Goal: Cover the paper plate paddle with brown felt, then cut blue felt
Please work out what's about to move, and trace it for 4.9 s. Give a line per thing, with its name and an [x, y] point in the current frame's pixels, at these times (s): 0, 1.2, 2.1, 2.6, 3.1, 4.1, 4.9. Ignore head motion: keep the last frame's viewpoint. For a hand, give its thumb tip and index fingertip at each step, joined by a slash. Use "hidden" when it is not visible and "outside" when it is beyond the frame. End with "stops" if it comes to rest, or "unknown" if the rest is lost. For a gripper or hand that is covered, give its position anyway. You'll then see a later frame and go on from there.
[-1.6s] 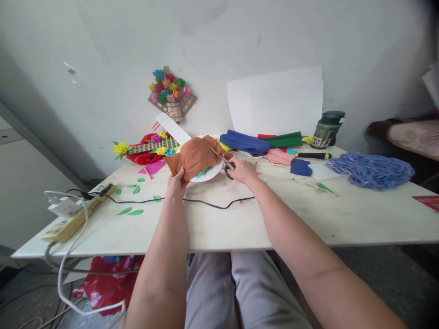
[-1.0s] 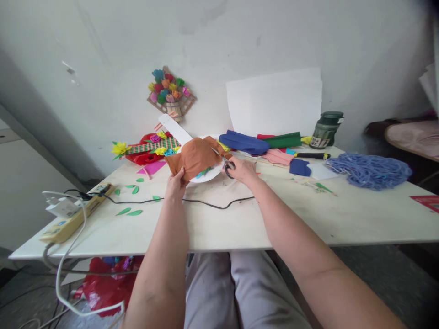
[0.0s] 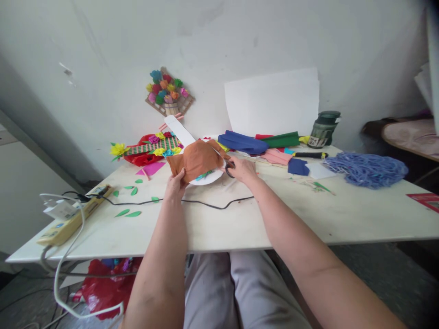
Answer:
paper plate paddle with brown felt: [200, 160] [202, 163] [206, 166] stops
right hand: [225, 168]/[229, 162] [228, 168]/[233, 162] [230, 168]/[232, 149] [229, 169]/[233, 149] unknown

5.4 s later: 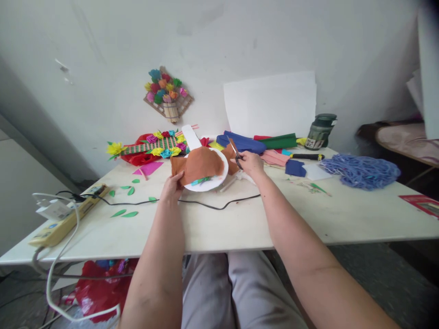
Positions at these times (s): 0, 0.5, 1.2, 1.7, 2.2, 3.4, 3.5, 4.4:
paper plate paddle with brown felt: [204, 166] [197, 163] [202, 163] [208, 170] [205, 158] stops
brown felt offcut: [230, 159] [248, 163] [276, 171] stops
left hand: [185, 173]/[183, 169] [180, 173]/[178, 168] [184, 172]/[182, 168] [189, 174]/[189, 169] [167, 164]/[182, 163] [206, 173]/[204, 171] unknown

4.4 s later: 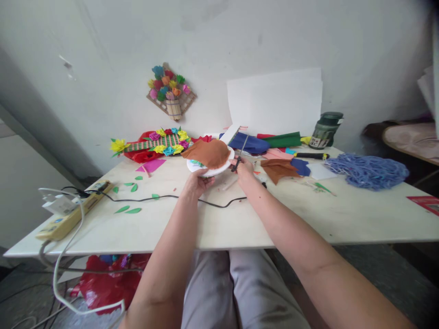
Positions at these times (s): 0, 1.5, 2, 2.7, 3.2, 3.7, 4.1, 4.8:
paper plate paddle with brown felt: [210, 154] [205, 160] [201, 157] [211, 151] [209, 167] [206, 167] [209, 158] [205, 165]
black-handled scissors: [240, 156] [249, 154] [233, 160] [239, 157] [240, 156] [237, 157] [237, 158] [234, 155]
left hand: [208, 171]/[207, 167] [186, 164]/[185, 163] [186, 164]/[187, 163] [178, 163]/[194, 159] [189, 165]/[193, 164] [179, 162]/[191, 163] [200, 167]/[198, 166] [199, 173]/[195, 170]
right hand: [230, 160]/[234, 156] [242, 148]/[242, 152] [222, 161]/[227, 161] [229, 160]/[233, 158] [234, 161]/[235, 157] [229, 162]/[232, 161] [227, 160]/[231, 159] [227, 158]/[230, 156]

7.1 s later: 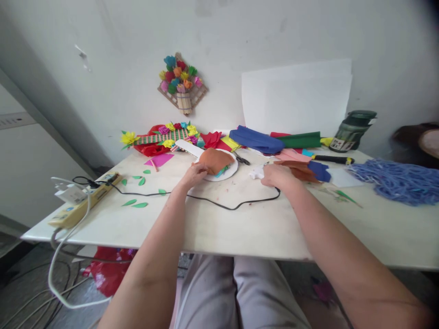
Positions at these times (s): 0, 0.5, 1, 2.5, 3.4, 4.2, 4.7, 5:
white hot glue gun: [258, 173] [265, 164] [236, 164] [231, 158] [233, 157] [223, 157] [229, 156] [240, 156]
left hand: [206, 172]/[209, 172] [204, 170]/[206, 170] [204, 169]/[205, 168] [216, 173]/[211, 168] stops
right hand: [265, 181]/[265, 176] [268, 171]/[273, 165] [234, 175]/[239, 176] [223, 166]/[227, 167] [224, 166]/[229, 165] [218, 166]/[219, 168] [222, 163]/[224, 165] [236, 164]/[238, 168]

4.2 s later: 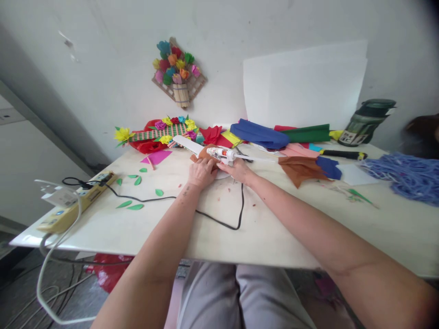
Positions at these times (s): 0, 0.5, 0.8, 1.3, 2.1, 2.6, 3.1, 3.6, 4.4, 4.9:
white hot glue gun: [224, 154] [230, 152] [243, 153] [241, 160] [238, 163] [235, 163] [235, 164] [235, 165] [238, 163] [239, 162]
left hand: [216, 170]/[213, 165] [216, 170]/[213, 166] [216, 170]/[212, 166] [211, 173]/[211, 168] [205, 169]/[206, 167] [205, 168]/[207, 166] [206, 172]/[214, 170] [207, 171]/[214, 171] stops
right hand: [218, 164]/[220, 166] [223, 161]/[225, 163] [238, 162]/[241, 165] [238, 166]/[244, 173] [235, 169]/[244, 177] [230, 173]/[236, 174] unknown

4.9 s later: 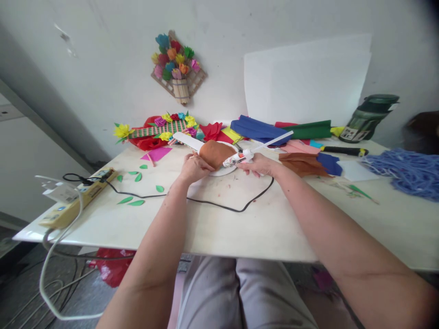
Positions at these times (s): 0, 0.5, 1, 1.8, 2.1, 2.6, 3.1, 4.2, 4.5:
right hand: [235, 166]/[244, 171] [234, 168]/[243, 171] [232, 170]/[238, 170] [230, 169]/[234, 167] [235, 167]/[242, 169] [232, 169]/[238, 169] stops

